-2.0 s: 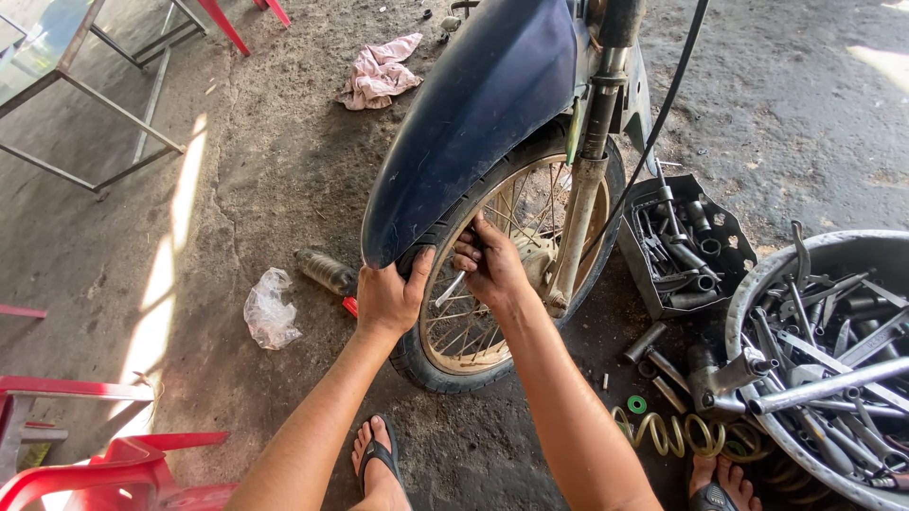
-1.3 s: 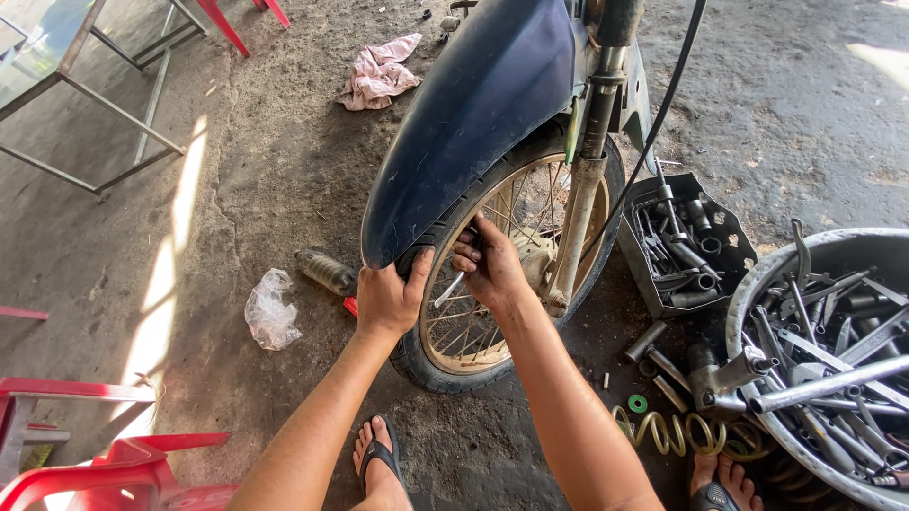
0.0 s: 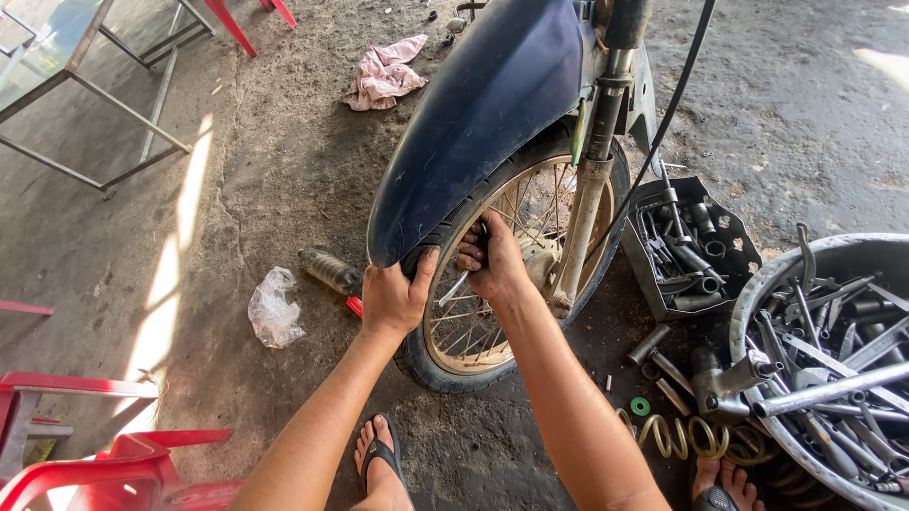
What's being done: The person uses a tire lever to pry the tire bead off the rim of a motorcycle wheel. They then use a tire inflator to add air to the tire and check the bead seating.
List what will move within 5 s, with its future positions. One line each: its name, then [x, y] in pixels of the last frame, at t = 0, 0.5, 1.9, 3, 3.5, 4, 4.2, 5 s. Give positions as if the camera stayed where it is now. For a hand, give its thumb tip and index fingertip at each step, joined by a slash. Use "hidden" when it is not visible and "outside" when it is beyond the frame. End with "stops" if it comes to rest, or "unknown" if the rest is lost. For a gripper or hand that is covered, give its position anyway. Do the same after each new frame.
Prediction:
left hand: [434, 249]/[419, 236] [432, 250]/[419, 242] [434, 250]/[420, 247] [432, 252]/[420, 247] [432, 252]/[421, 248] [432, 252]/[420, 245] [432, 251]/[420, 243] [455, 223]/[426, 220]
right hand: [481, 207]/[479, 228] [482, 207]/[477, 229] [482, 210]/[476, 225] [480, 210]/[477, 225] [481, 212]/[476, 225] [480, 211]/[474, 225] [481, 211]/[477, 227] [509, 376]/[515, 387]

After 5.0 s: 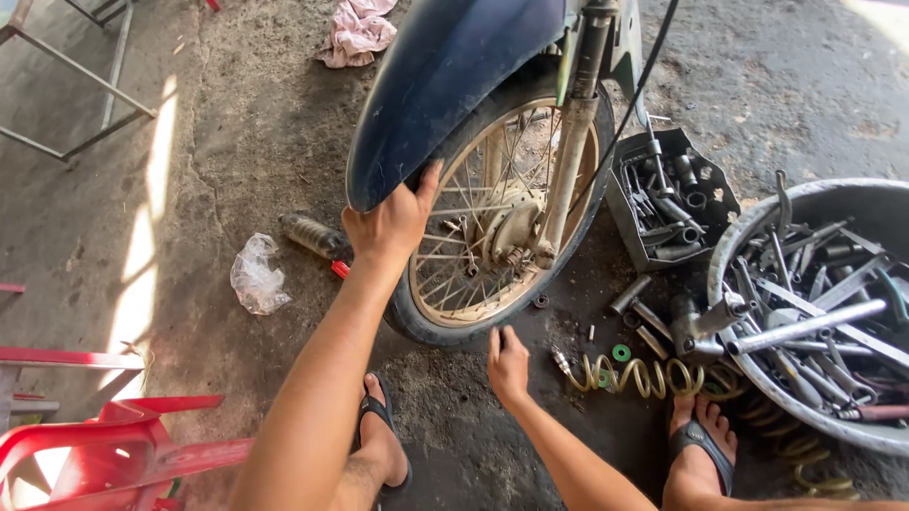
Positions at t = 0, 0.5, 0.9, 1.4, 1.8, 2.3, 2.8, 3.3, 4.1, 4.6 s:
left hand: [436, 168]/[407, 168] [403, 319]/[395, 306] [405, 284]/[380, 266] [408, 289]/[386, 283] [403, 288]/[387, 293] [419, 225]/[394, 229] [413, 257]/[390, 263] [444, 200]/[394, 210] [410, 232]/[373, 214] [461, 173]/[423, 164]
right hand: [493, 331]/[499, 341] [509, 333]/[500, 346] [454, 339]/[467, 326] [421, 365]/[448, 298] [427, 354]/[447, 312] [435, 355]/[450, 311] [458, 347]/[469, 301] [477, 347]/[480, 299] [565, 279]/[553, 281] [532, 304]/[497, 290]

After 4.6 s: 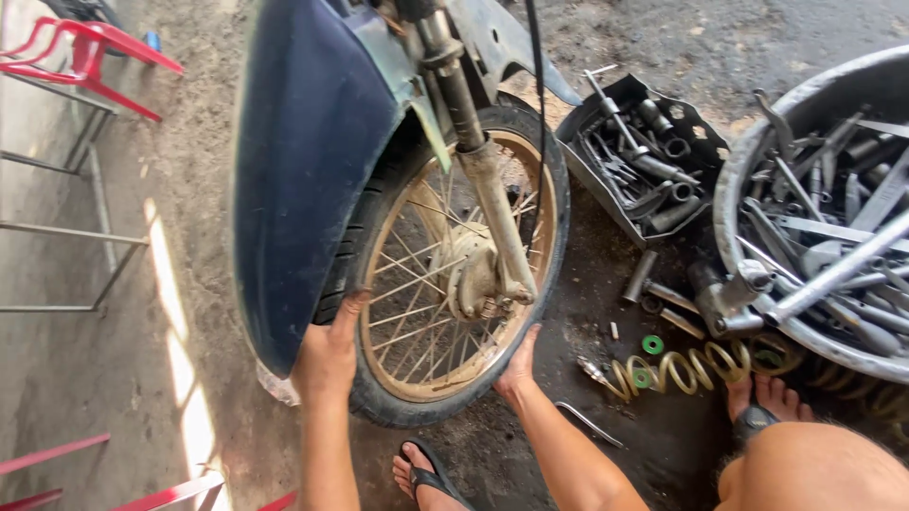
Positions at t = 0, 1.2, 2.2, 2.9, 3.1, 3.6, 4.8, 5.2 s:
spoked motorcycle wheel with black tire: [447, 265] [456, 260] [454, 259] [458, 258] [460, 250] [449, 256] [451, 249] [457, 250]
left hand: [365, 290]/[333, 281] [357, 302]/[286, 301] [363, 272]/[334, 282] [363, 272]/[316, 277] [367, 293]/[330, 284] [354, 315]/[319, 312] [373, 378]/[319, 363] [385, 379]/[358, 371]
right hand: [539, 324]/[501, 314] [531, 312]/[511, 323] [537, 308]/[508, 318] [532, 318]/[504, 315] [528, 318]/[500, 318] [506, 336]/[478, 339] [501, 343]/[479, 348] [501, 346]/[479, 350]

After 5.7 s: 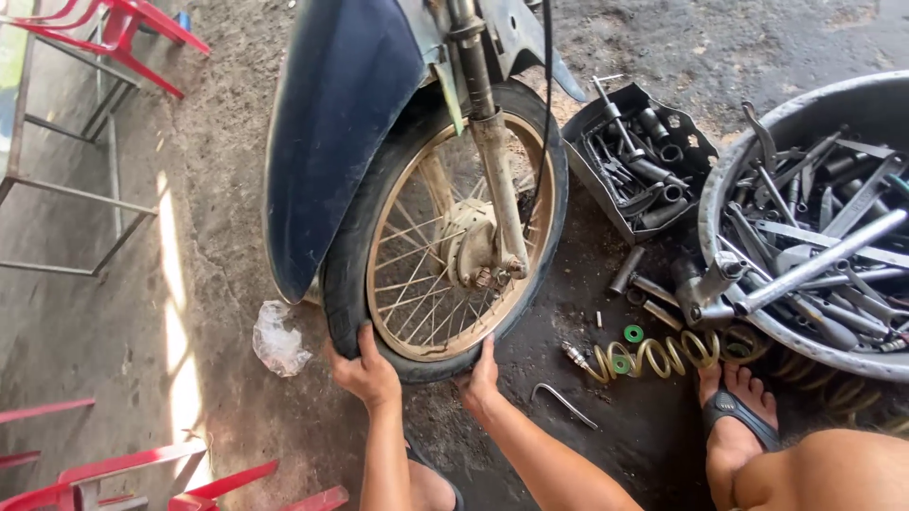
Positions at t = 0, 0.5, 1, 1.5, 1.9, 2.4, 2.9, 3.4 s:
left hand: [363, 322]/[345, 327] [355, 328]/[322, 307] [353, 291]/[326, 274] [385, 346]/[370, 338] [384, 346]/[375, 345] [375, 319]/[351, 326] [348, 378]/[352, 357] [355, 382]/[373, 371]
right hand: [494, 333]/[471, 336] [493, 341]/[463, 344] [461, 362]/[425, 367] [478, 351]/[462, 346] [478, 345]/[469, 349] [492, 315]/[479, 335] stops

